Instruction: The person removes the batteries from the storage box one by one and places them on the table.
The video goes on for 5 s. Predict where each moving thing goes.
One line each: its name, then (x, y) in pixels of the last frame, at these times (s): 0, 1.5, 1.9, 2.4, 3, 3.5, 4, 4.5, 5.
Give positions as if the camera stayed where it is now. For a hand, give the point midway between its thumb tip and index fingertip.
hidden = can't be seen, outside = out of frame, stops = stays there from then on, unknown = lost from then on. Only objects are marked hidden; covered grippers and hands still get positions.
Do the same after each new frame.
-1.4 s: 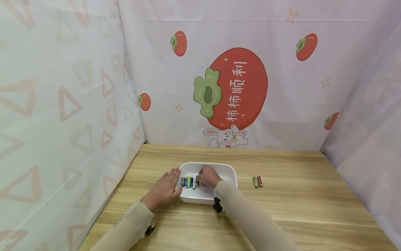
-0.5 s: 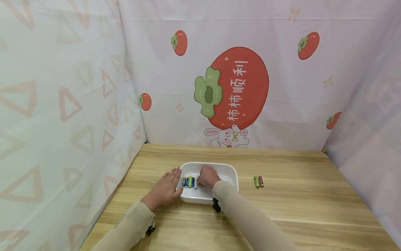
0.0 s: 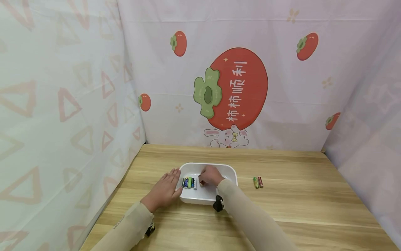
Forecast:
black and gold battery: (200, 181) (202, 177) (205, 175) (208, 175) (213, 174) (217, 175) (224, 173) (229, 173) (236, 172)
right hand: (200, 182) (201, 177) (203, 175) (208, 175) (212, 174) (217, 174) (223, 172) (229, 171) (235, 171)

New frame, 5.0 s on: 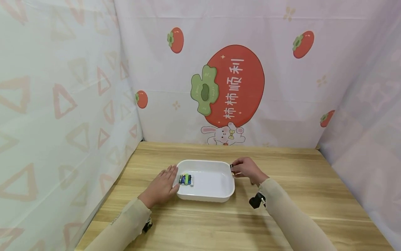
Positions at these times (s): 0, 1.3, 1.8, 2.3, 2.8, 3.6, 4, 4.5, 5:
black and gold battery: (232, 169) (253, 173) (256, 176) (259, 176) stops
right hand: (232, 168) (252, 173) (257, 175) (260, 176) stops

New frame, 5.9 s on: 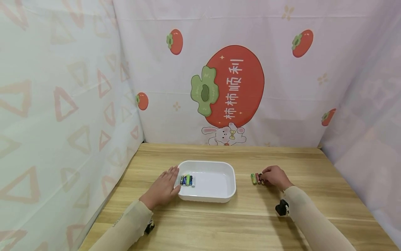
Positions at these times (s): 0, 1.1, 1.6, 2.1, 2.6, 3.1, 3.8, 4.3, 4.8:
right hand: (262, 177) (240, 164) (226, 166) (219, 166) (209, 172) (202, 174) (196, 177) (192, 181) (191, 181)

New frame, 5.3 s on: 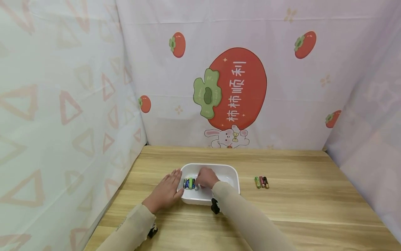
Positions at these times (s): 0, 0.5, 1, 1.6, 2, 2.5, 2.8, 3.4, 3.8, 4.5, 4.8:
white battery: (197, 185) (199, 185) (200, 184) (200, 182) (200, 180) (202, 178) (204, 178) (208, 177) (212, 175) (221, 174) (223, 174)
right hand: (197, 185) (199, 187) (198, 184) (199, 181) (199, 179) (200, 178) (202, 177) (207, 176) (211, 173) (219, 172) (222, 173)

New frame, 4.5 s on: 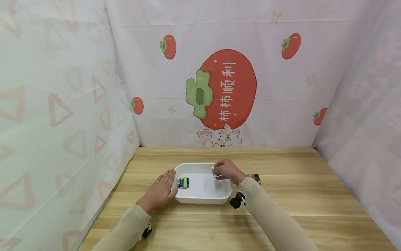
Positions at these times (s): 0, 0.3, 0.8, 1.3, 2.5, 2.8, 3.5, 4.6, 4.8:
white battery: (214, 172) (216, 172) (223, 172) (230, 172) (246, 171) (249, 173) (257, 176) (262, 178) (262, 179)
right hand: (212, 170) (215, 171) (222, 170) (228, 170) (246, 168) (250, 171) (258, 174) (261, 177) (261, 178)

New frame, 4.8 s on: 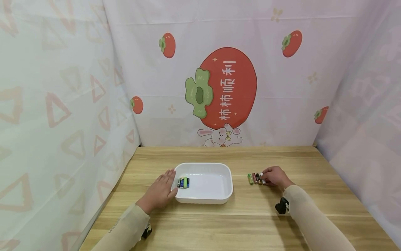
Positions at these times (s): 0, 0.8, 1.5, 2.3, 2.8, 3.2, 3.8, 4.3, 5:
right hand: (262, 177) (263, 178) (263, 178) (261, 174) (253, 167) (245, 165) (230, 163) (217, 165) (207, 169)

